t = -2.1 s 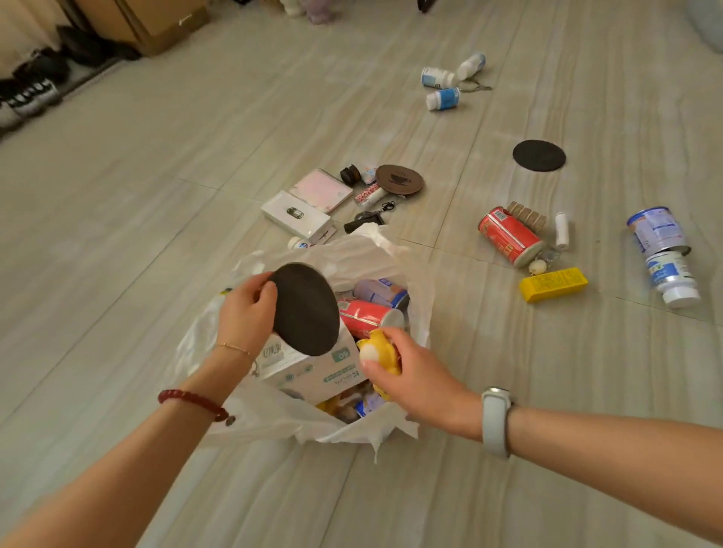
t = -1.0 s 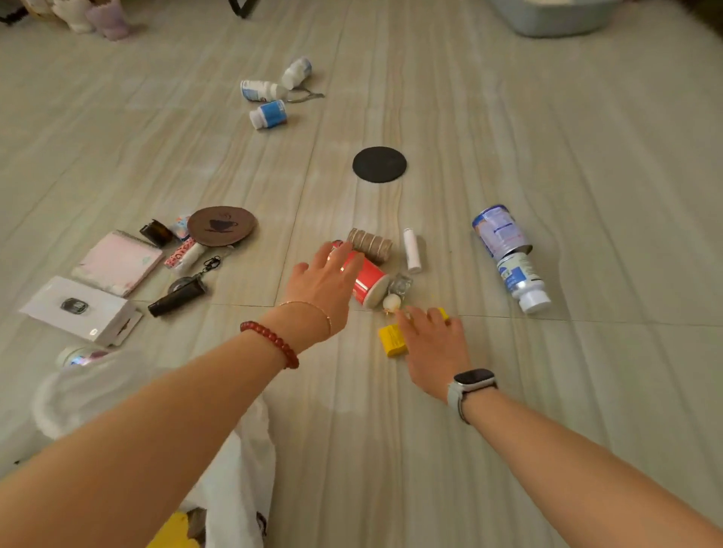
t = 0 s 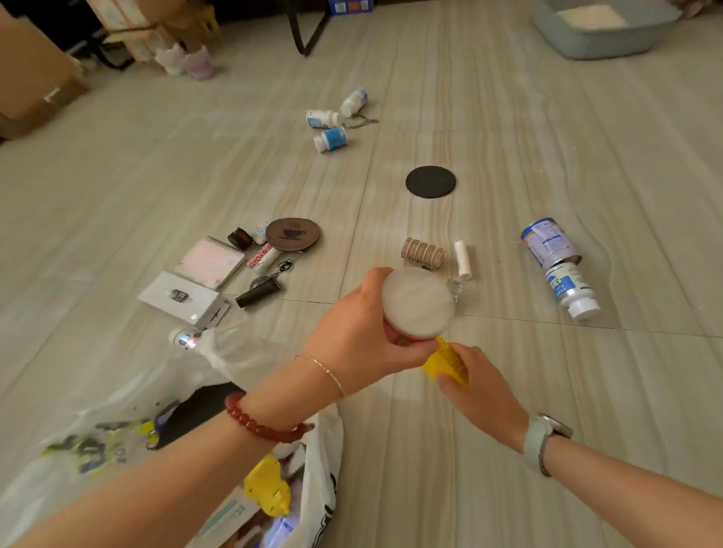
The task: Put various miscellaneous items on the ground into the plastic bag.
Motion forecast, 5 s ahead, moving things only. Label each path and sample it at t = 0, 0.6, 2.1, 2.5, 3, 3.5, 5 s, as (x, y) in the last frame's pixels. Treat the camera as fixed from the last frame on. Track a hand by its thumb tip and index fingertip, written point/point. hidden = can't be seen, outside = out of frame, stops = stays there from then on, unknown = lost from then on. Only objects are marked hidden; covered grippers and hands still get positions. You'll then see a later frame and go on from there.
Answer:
white plastic bag: (192, 446) (192, 446) (196, 472) (189, 481) (234, 460) (220, 465) (220, 465)
red can: (416, 307) outside (285, 418) stops
long yellow box: (445, 362) (270, 514) hidden hidden (297, 458) stops
small clear bottle with round white cap: (454, 290) (454, 290) (454, 290) (454, 290) (454, 290) (454, 290) (254, 495)
slim white tube: (462, 260) (462, 260) (462, 260) (462, 260) (462, 260) (462, 260) (371, 365)
left hand: (441, 339)/(406, 274) (138, 472)/(123, 504) (281, 500)/(270, 432) (225, 390)/(214, 348) (174, 358)/(183, 349) (205, 186)/(217, 169) (272, 508)/(289, 426)
right hand: (435, 370)/(439, 343) (242, 501)/(256, 484) (305, 305)/(296, 331) (277, 316)/(269, 335) (264, 333)/(268, 314) (383, 250)/(382, 237) (381, 369)/(348, 362)

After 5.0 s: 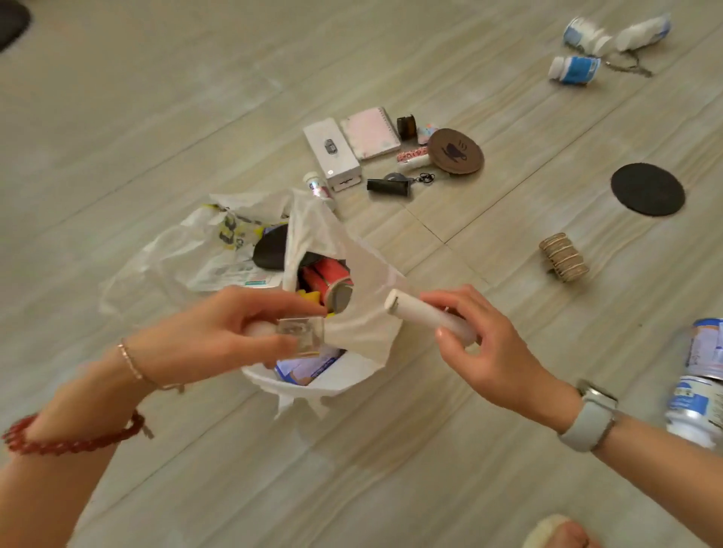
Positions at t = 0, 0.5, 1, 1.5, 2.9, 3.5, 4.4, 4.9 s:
white plastic bag: (282, 288) (282, 288) (282, 288) (282, 288) (282, 288) (282, 288) (282, 288) (297, 316)
small clear bottle with round white cap: (291, 333) (291, 316) (295, 298) (298, 282) stops
slim white tube: (429, 316) (366, 286) (322, 265) (322, 265) hidden hidden hidden hidden
brown striped hair claw: (563, 258) (563, 258) (563, 258) (563, 258) (228, 279) (296, 264) (314, 255) (324, 250)
purple can with blue rim: (706, 348) (706, 348) (706, 348) (706, 348) (380, 327) (335, 243) (392, 223) (382, 195)
left hand: (296, 351)/(340, 311) (277, 303)/(281, 294) (296, 263)/(298, 242) (572, 252)/(584, 209) (231, 245)/(213, 232) (313, 261)/(284, 239) (349, 240)/(345, 211) (287, 216)/(282, 216)
right hand: (434, 327)/(413, 301) (299, 278)/(298, 287) (369, 280)/(347, 269) (670, 324)/(678, 308) (378, 367)/(349, 259) (326, 259)/(328, 214) (376, 205)/(405, 218) (370, 200)/(388, 162)

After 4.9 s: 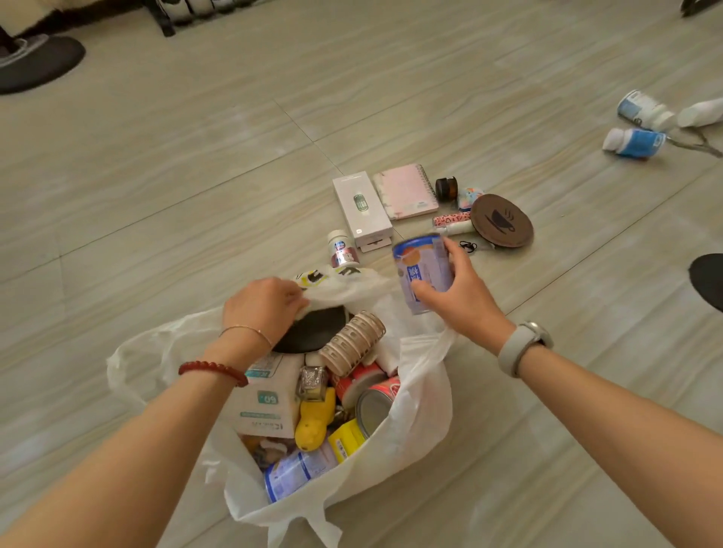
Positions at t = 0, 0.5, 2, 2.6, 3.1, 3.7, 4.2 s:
white plastic bag: (305, 401) (300, 386) (313, 371) (332, 339) stops
purple can with blue rim: (424, 272) (361, 288) stops
round black coaster: (708, 280) (708, 280) (708, 280) (708, 280) (708, 280) outside outside
left hand: (308, 288)/(302, 285) (248, 237)/(248, 237) (111, 235)/(110, 232) (667, 407)/(664, 344) outside/(710, 413) outside outside/(717, 309)
right hand: (411, 280)/(435, 235) (350, 299)/(368, 237) (421, 183)/(415, 185) outside outside outside outside

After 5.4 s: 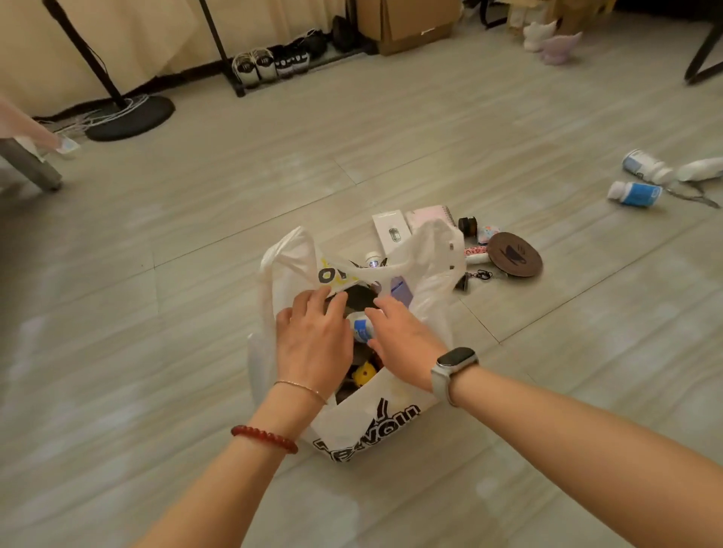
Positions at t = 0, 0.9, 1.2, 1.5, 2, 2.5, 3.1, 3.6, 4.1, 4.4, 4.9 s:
round black coaster: (355, 298) (344, 318) stops
pink spiral notebook: (430, 218) (430, 218) (430, 218) (430, 218) (430, 218) (430, 218) (430, 218) (429, 232) (425, 212) (443, 183) (429, 139)
white smart band box: (393, 232) (393, 232) (393, 232) (393, 232) (393, 232) (393, 232) (393, 232) (397, 238) (404, 214) (398, 170) (370, 250)

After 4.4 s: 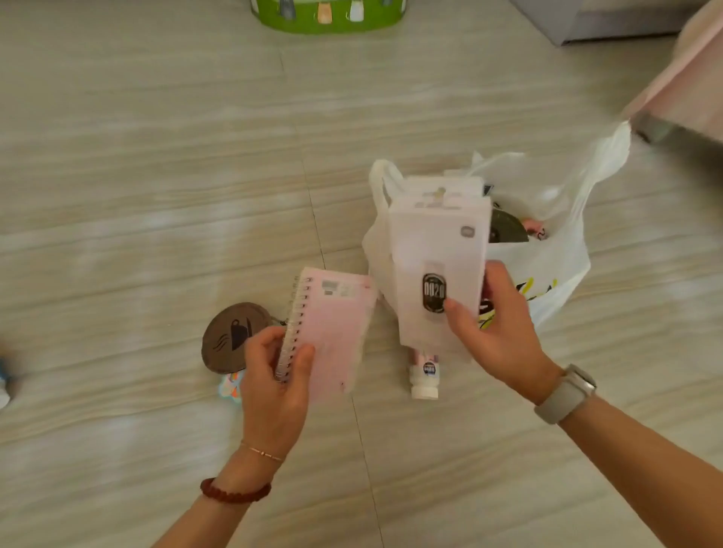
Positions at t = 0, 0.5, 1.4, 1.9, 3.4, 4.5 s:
white plastic bag: (514, 237) (514, 237) (520, 255) (502, 254) (478, 272) (478, 272)
pink spiral notebook: (328, 333) (404, 213) (497, 247) (478, 292) stops
white smart band box: (438, 271) (475, 222) (464, 236) stops
small white bottle with pink label: (425, 373) (425, 373) (425, 373) (425, 373) (425, 373) (376, 412)
left hand: (316, 345)/(289, 330) (393, 222)/(372, 197) (499, 289)/(487, 248) (473, 274)/(474, 275) (454, 302)/(442, 267) (278, 468)/(279, 433)
right hand: (443, 296)/(451, 273) (496, 216)/(494, 187) (665, 237)/(651, 242) (524, 332)/(518, 299) (537, 340)/(532, 352) (382, 464)/(380, 450)

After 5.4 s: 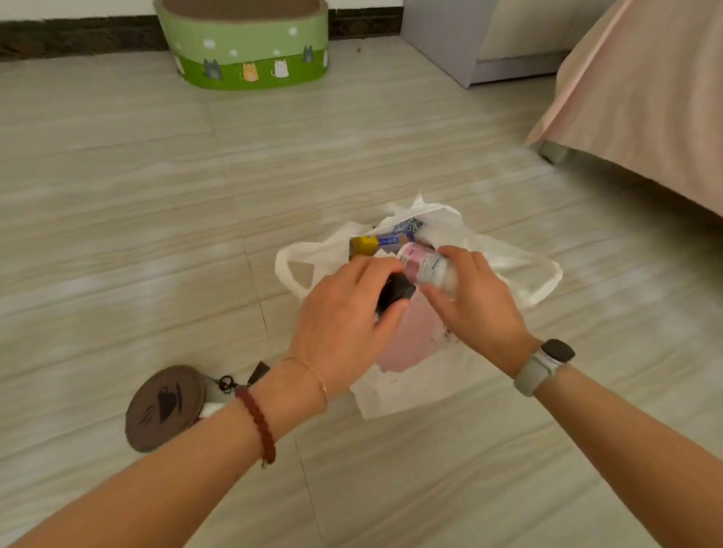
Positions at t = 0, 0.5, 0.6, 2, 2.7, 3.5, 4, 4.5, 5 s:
small white bottle with pink label: (426, 267) (452, 294) stops
brown coaster with coffee cup print: (165, 407) (165, 407) (165, 407) (176, 401) (103, 257) (376, 317) stops
black squeeze tube: (258, 374) (258, 374) (258, 374) (271, 376) (211, 244) (378, 273) (448, 284) stops
small colourful patterned case: (182, 458) (182, 458) (182, 458) (182, 458) (182, 458) (182, 458) (182, 458) (182, 453) (110, 463)
pair of lip balm tubes, pink spotted and white: (224, 420) (224, 420) (224, 420) (224, 420) (224, 420) (224, 420) (224, 420) (208, 422) (214, 423)
left hand: (407, 297)/(405, 267) (379, 277)/(372, 230) (363, 272)/(342, 225) (187, 424)/(148, 396) (17, 272)/(51, 263) (353, 245)/(347, 215) (194, 413)/(176, 388) (200, 464)/(171, 440) (149, 449)/(101, 450)
right hand: (423, 286)/(440, 250) (451, 278)/(463, 247) (480, 272)/(504, 247) (269, 386)/(276, 365) (186, 250)/(170, 236) (423, 227)/(415, 205) (236, 406)/(217, 382) (214, 430)/(229, 401) (224, 436)/(232, 418)

